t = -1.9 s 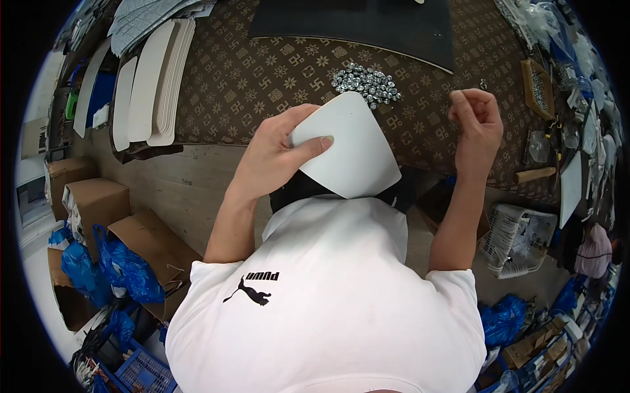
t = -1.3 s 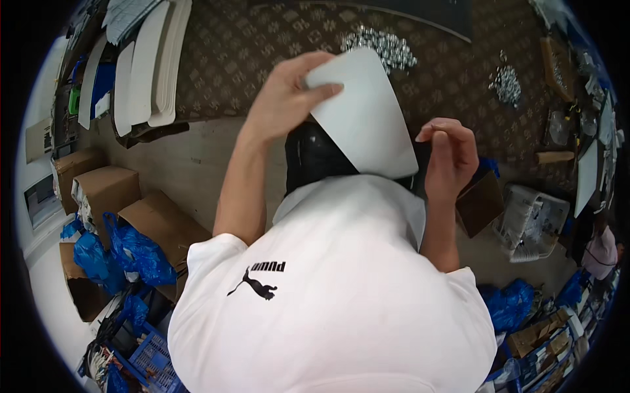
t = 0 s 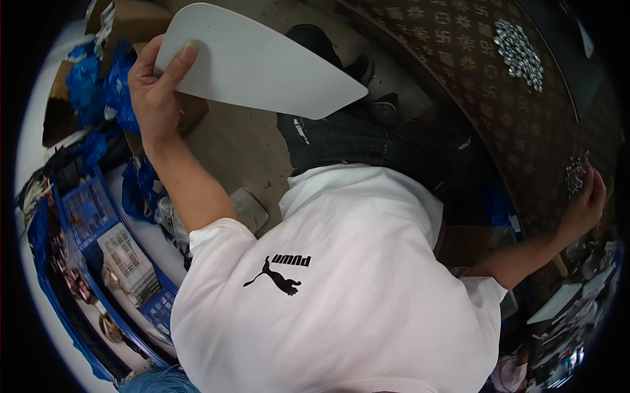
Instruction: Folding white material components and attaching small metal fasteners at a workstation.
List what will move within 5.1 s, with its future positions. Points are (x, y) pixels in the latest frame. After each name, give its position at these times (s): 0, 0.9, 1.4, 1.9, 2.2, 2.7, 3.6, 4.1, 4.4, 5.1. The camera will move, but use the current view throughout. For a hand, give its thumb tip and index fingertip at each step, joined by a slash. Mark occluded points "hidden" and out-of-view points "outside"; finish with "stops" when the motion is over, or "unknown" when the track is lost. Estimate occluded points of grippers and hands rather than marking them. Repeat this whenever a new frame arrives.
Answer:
white rounded panel: (254, 67) (306, 107) (334, 123) (369, 126) (386, 123) (324, 118) (355, 108) (339, 110) (310, 118) (318, 116)
small metal screw: hidden hidden (311, 108) (339, 119) (344, 90) hidden hidden hidden hidden hidden
left hand: (187, 53)/(183, 36) (270, 113)/(273, 91) (280, 130)/(293, 110) (319, 132)/(326, 114) (333, 100)/(341, 93) (316, 120)/(318, 111) (346, 119)/(350, 118) (318, 120)/(330, 115) (291, 120)/(308, 111) (299, 88)/(304, 89)
right hand: (590, 171)/(590, 164) (481, 102)/(483, 88) (311, 118)/(306, 107) (337, 128)/(340, 114) (358, 87)/(367, 77) (481, 90)/(483, 93) (492, 104)/(495, 109) (454, 73)/(452, 73) (345, 141)/(346, 150) (347, 147)/(352, 149)

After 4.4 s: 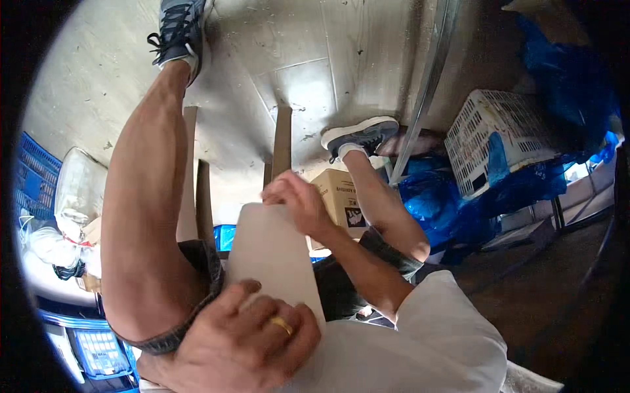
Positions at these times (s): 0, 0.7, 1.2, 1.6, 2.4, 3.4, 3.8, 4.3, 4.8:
white rounded panel: (274, 270) (301, 284) (375, 364) (401, 349) (406, 342) (416, 340) (460, 337) (555, 344) (547, 337)
left hand: (284, 354)/(307, 321) (322, 334)/(323, 311) outside outside (423, 381)/(425, 386) (444, 368)/(449, 369) outside unknown
right hand: (276, 183)/(271, 192) (278, 195)/(280, 188) (407, 281)/(401, 272) (439, 323)/(444, 321) (475, 324)/(478, 320) (445, 369)/(442, 367) (443, 311)/(442, 307) (438, 303)/(437, 297) (459, 344)/(458, 340)

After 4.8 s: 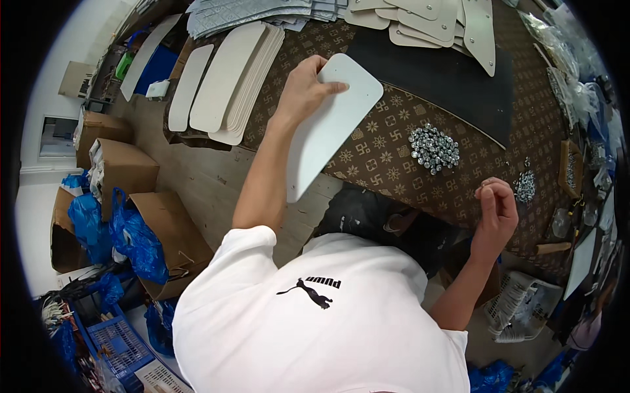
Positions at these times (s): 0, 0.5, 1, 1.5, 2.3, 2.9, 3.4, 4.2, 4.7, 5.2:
white rounded panel: (330, 123) (365, 200) (395, 222) (391, 226) (400, 237) (400, 219) (361, 185) (376, 200) (416, 223) (418, 227)
left hand: (342, 87)/(329, 71) (394, 184)/(387, 164) (413, 214)/(414, 193) (400, 219)/(401, 202) (396, 221)/(400, 221) (397, 208)/(405, 193) (347, 159)/(347, 139) (366, 182)/(371, 168) (422, 211)/(425, 196) (425, 224)/(432, 209)
right hand: (492, 187)/(489, 188) (398, 173)/(403, 167) (415, 200)/(423, 195) (451, 185)/(450, 182) (413, 224)/(408, 222) (481, 202)/(475, 200) (515, 193)/(518, 193) (527, 200)/(526, 197) (434, 215)/(444, 211) (431, 221)/(444, 215)

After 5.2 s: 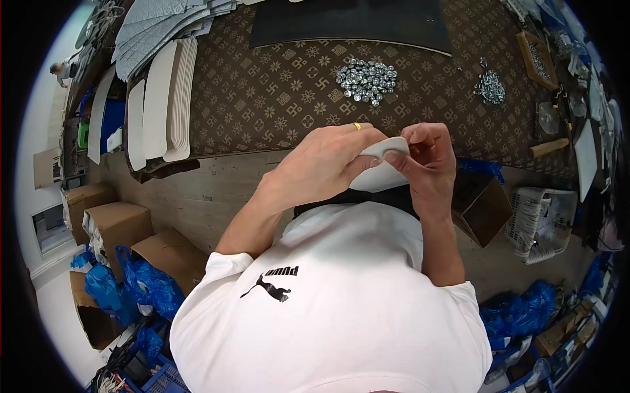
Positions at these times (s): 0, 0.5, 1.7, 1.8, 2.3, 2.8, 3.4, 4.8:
white rounded panel: (379, 169) (356, 155) (375, 155) (359, 113) outside outside outside hidden
white rounded panel: (157, 98) (157, 98) (157, 98) (157, 98) (157, 98) (153, 99) (243, 169) (348, 178)
left hand: (381, 162)/(384, 143) (344, 149)/(346, 136) (337, 141)/(347, 128) (296, 80)/(296, 65) outside (181, 71)/(167, 62) (264, 120)/(262, 106) (357, 166)/(352, 151)
right hand: (388, 156)/(399, 144) (399, 98)/(403, 94) (414, 121)/(408, 126) (470, 101)/(466, 101) (492, 103)/(496, 103) (505, 100)/(504, 102) (460, 107)/(457, 104) (387, 118)/(390, 110)

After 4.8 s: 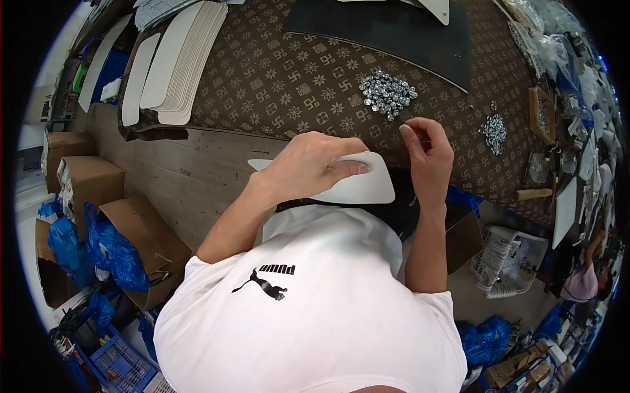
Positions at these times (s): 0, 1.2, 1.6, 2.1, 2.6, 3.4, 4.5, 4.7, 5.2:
white rounded panel: (352, 182) (364, 195) (373, 192) (389, 124) (364, 150) (392, 172) (359, 155) (374, 170) (382, 183)
left hand: (360, 173)/(358, 157) (353, 186)/(353, 178) (361, 175)/(362, 161) (308, 93)/(298, 78) (340, 135)/(345, 120) (389, 167)/(398, 147) (349, 148)/(347, 137) (354, 156)/(349, 150) (362, 164)/(362, 162)
right hand: (398, 134)/(401, 128) (365, 183)/(366, 172) (392, 167)/(383, 164) (501, 156)/(503, 153) (499, 153)/(495, 150) (408, 160)/(414, 152) (412, 110)/(414, 102) (414, 115)/(417, 108) (379, 161)/(371, 157)

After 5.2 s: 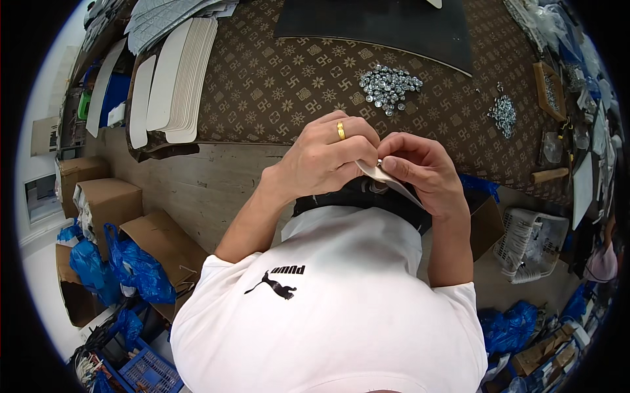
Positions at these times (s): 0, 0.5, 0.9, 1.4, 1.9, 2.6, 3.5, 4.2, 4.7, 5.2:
white rounded panel: (389, 181) (377, 154) (261, 85) (275, 83) (272, 120) (351, 167) (352, 171) (360, 177) (373, 181) (338, 123)
left hand: (368, 163)/(368, 161) (322, 135)/(323, 118) (193, 113)/(183, 107) (297, 56)/(283, 31) (279, 75)/(261, 52) (364, 142)/(360, 131) (369, 165)/(373, 148) unknown
right hand: (384, 158)/(376, 155) (448, 135)/(439, 129) (506, 134)/(511, 132) (510, 132)/(513, 134) (518, 133)/(518, 134) (403, 141)/(407, 129) (410, 113)/(414, 115) (378, 163)/(373, 154) (395, 164)/(375, 154) (511, 139)/(514, 137)

